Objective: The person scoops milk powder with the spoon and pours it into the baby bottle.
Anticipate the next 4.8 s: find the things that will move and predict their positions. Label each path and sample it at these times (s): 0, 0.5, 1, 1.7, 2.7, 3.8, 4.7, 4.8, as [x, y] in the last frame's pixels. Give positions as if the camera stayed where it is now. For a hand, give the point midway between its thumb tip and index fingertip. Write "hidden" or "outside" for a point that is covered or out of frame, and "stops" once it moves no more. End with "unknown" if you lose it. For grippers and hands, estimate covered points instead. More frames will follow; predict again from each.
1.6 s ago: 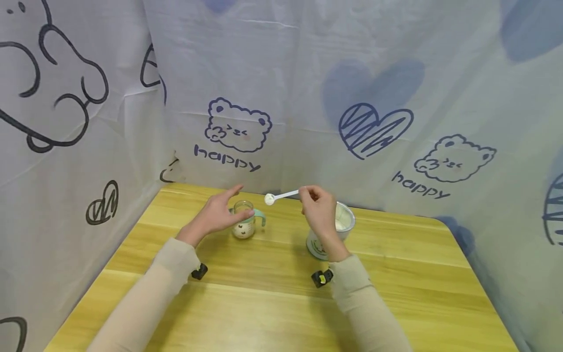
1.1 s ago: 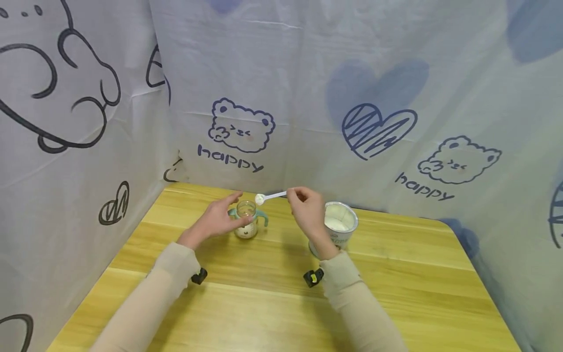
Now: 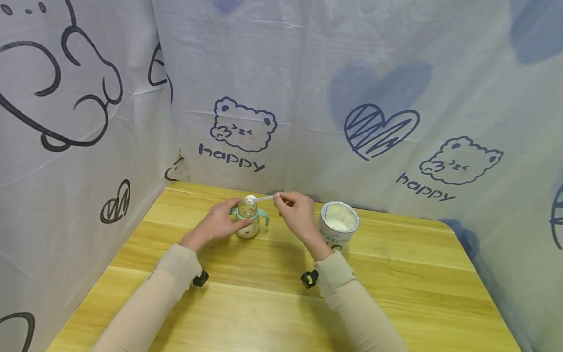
white plastic measuring spoon: [262, 198] [260, 204] [258, 205] [256, 207] [262, 206] [299, 193] [331, 197] [334, 198]
left hand: [249, 209] [249, 209] [249, 208] [248, 208] [248, 208] [265, 198] [293, 198] [298, 199]
right hand: [273, 196] [268, 204] [265, 206] [262, 211] [273, 206] [311, 192] [343, 197] [346, 198]

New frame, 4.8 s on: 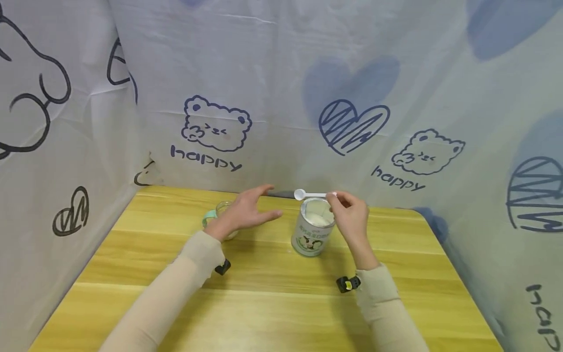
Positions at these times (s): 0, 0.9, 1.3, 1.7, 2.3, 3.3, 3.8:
white plastic measuring spoon: [312, 195] [327, 202] [329, 207] [327, 211] [326, 212] [320, 213] [317, 213]
left hand: [277, 197] [301, 204] [306, 207] [310, 209] stops
right hand: [324, 194] [339, 202] [341, 207] [339, 210] [336, 211] [325, 211] [320, 212]

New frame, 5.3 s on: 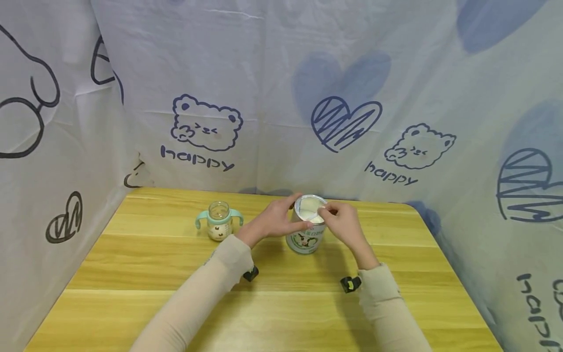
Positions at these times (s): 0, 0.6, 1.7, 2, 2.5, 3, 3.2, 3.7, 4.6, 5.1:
white plastic measuring spoon: [313, 215] [315, 210] [313, 217] [315, 214] [316, 214] [316, 211] [317, 210] [317, 208] [319, 206] [323, 198]
right hand: [317, 211] [325, 206] [313, 213] [316, 215] [320, 214] [328, 208] [327, 205] [324, 203] [331, 200] [336, 195]

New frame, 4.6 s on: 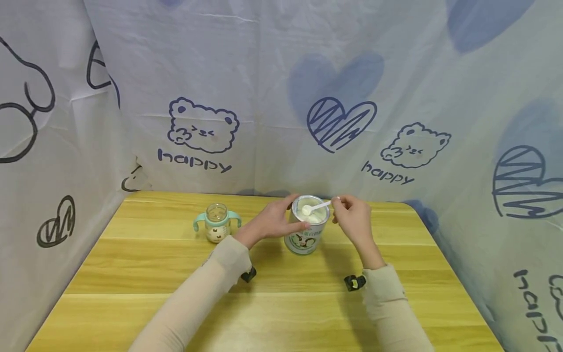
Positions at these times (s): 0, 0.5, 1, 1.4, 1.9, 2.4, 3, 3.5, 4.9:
white plastic measuring spoon: [317, 206] [320, 198] [305, 193] [291, 191] [274, 190] [257, 190] [239, 197] [232, 198] [226, 206]
left hand: [304, 208] [297, 203] [277, 196] [255, 193] [235, 197] [222, 204] [218, 210] stops
right hand: [328, 200] [333, 195] [319, 189] [303, 187] [287, 186] [270, 185] [252, 190] [242, 191] [232, 207]

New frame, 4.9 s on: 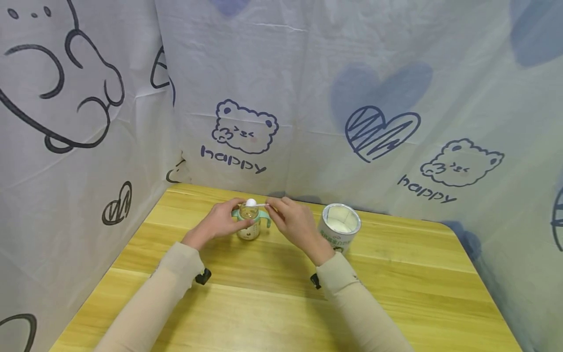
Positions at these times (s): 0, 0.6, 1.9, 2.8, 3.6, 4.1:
white plastic measuring spoon: [259, 204] [257, 206] [268, 198] [322, 194] [351, 208] [349, 221]
right hand: [265, 206] [265, 212] [280, 196] [336, 191] [365, 206] [358, 218]

